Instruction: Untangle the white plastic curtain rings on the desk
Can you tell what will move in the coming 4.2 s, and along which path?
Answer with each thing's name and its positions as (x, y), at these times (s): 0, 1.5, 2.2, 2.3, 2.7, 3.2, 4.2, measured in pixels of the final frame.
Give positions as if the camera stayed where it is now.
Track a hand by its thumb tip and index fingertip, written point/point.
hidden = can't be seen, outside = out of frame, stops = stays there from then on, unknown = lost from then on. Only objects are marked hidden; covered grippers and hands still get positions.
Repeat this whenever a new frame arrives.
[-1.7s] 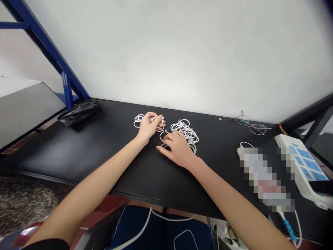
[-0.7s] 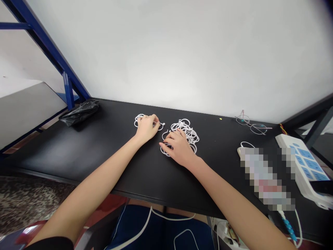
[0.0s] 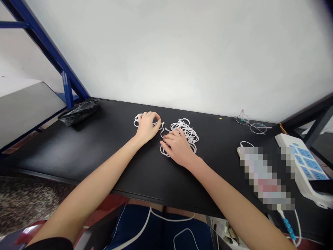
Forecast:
white plastic curtain ring: (165, 135) (164, 128) (165, 128) (165, 128) (160, 130) stops
left hand: (159, 120)/(159, 121) (165, 123)/(170, 125) (168, 120)/(172, 125) (168, 119)/(171, 126) (156, 113)/(164, 131) stops
right hand: (161, 142)/(162, 145) (173, 132)/(169, 129) (173, 131)/(169, 133) (172, 131)/(169, 133) (166, 136)/(167, 137) (166, 137)/(168, 142) (167, 137)/(166, 139)

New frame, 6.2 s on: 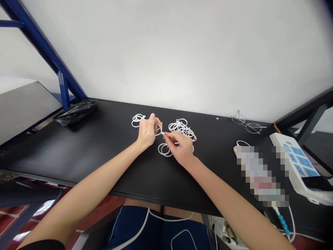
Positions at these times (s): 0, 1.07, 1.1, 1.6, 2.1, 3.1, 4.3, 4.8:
white plastic curtain ring: (157, 129) (153, 121) (153, 121) (155, 124) (154, 125) hidden hidden hidden
white plastic curtain ring: (164, 149) (163, 146) (163, 146) (164, 144) (165, 140) (167, 134) (167, 133) (168, 130)
white plastic curtain ring: (166, 151) (164, 147) (164, 147) (165, 145) (167, 141) (169, 136) (169, 134) (170, 132)
left hand: (153, 113)/(161, 131) (163, 114)/(156, 117) (163, 114)/(156, 117) (163, 120)/(157, 121) (159, 124)/(158, 125) (169, 135)/(169, 133) (166, 129)/(165, 129) (165, 126)/(166, 126)
right hand: (166, 136)/(163, 137) (155, 151)/(160, 150) (156, 151)/(160, 150) (158, 145)/(161, 145) (162, 141)/(165, 141) (165, 137)/(170, 135) (169, 133)/(169, 133) (166, 134)/(170, 128)

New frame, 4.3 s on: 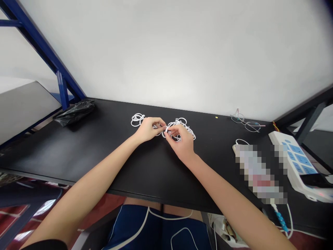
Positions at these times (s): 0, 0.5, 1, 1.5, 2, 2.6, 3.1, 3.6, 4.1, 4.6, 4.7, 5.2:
white plastic curtain ring: (166, 132) (168, 129) (159, 121) (160, 125) (161, 127) (160, 128) (156, 128) (155, 128) (155, 128) (154, 124) (153, 123) hidden
white plastic curtain ring: (168, 133) (169, 131) (169, 135) (162, 141) stops
left hand: (166, 128)/(165, 128) (165, 125)/(166, 125) (161, 118)/(162, 117) (163, 121)/(164, 120) (163, 123)/(166, 123) (164, 120)/(166, 126) (150, 118)/(160, 127) (148, 113)/(159, 129) (149, 113)/(159, 129) (160, 114)/(155, 127) (160, 116)/(153, 127) (157, 120)/(152, 126)
right hand: (168, 132)/(169, 132) (166, 133)/(169, 127) (164, 134)/(168, 133) (170, 132)/(168, 128) (165, 134)/(166, 132) (167, 132)/(164, 133) (164, 134)/(161, 134) (164, 135)/(160, 137) (163, 137)/(160, 137) (158, 141)/(160, 137) (158, 144)/(160, 138) (158, 145)/(160, 140)

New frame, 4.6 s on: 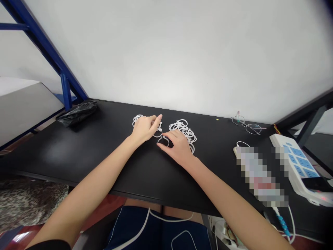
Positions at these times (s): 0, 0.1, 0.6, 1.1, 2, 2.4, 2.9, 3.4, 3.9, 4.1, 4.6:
white plastic curtain ring: (163, 142) (164, 143) (164, 144) (166, 138) (167, 135) (167, 132) (167, 130) (166, 128) (167, 127) (166, 126) (165, 124)
left hand: (161, 116)/(156, 128) (161, 117)/(154, 128) (158, 121)/(154, 127) (155, 122)/(153, 126) (156, 120)/(155, 122) (169, 127)/(168, 130) (169, 127)/(170, 127) (171, 131)/(171, 129) (172, 133)/(172, 124) (170, 132)/(171, 124) (169, 127)/(171, 121)
right hand: (159, 143)/(161, 138) (159, 145)/(161, 140) (159, 146)/(160, 141) (164, 139)/(163, 138) (165, 136)/(164, 134) (166, 135)/(166, 132) (167, 133)/(166, 131) (174, 130)/(171, 131) (176, 129)/(175, 129) (174, 128)/(175, 127) (172, 129)/(172, 128)

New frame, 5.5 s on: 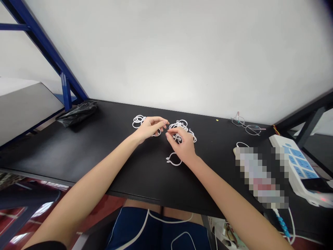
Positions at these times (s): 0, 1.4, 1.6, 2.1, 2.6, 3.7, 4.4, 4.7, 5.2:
white plastic curtain ring: (175, 159) (164, 148) (168, 136) (170, 133) (171, 133) (171, 133) (163, 128) (159, 127) (156, 126)
left hand: (169, 122)/(169, 125) (165, 119)/(166, 121) (172, 128)/(174, 124) (172, 140)/(174, 134) (174, 142)/(173, 133) (174, 140)/(172, 133) (169, 134)/(168, 128) (164, 132)/(163, 124) (160, 133)/(159, 125)
right hand: (168, 134)/(168, 135) (166, 144)/(167, 147) (172, 131)/(171, 133) (174, 130)/(172, 130) (173, 130)/(172, 130) (173, 129)/(172, 130) (191, 121)/(195, 120) stops

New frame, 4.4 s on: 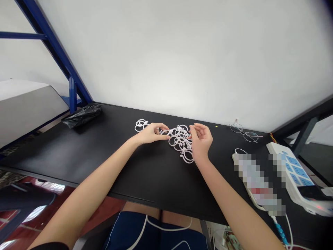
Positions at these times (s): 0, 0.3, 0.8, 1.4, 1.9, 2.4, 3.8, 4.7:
white plastic curtain ring: (164, 133) (160, 131) (157, 131) (159, 131) (158, 130) (158, 130) hidden hidden
left hand: (170, 138)/(169, 132) (165, 136)/(164, 129) (161, 137)/(160, 129) (163, 133)/(162, 127) (174, 145)/(173, 143) (174, 143)/(173, 145) (177, 143)/(179, 135) (176, 143)/(177, 137)
right hand: (191, 127)/(195, 125) (193, 126)/(196, 126) (192, 126)/(194, 127) (190, 127)/(193, 127) (190, 127)/(193, 127) (190, 127)/(193, 127) (178, 132)/(176, 131) (175, 133)/(174, 133)

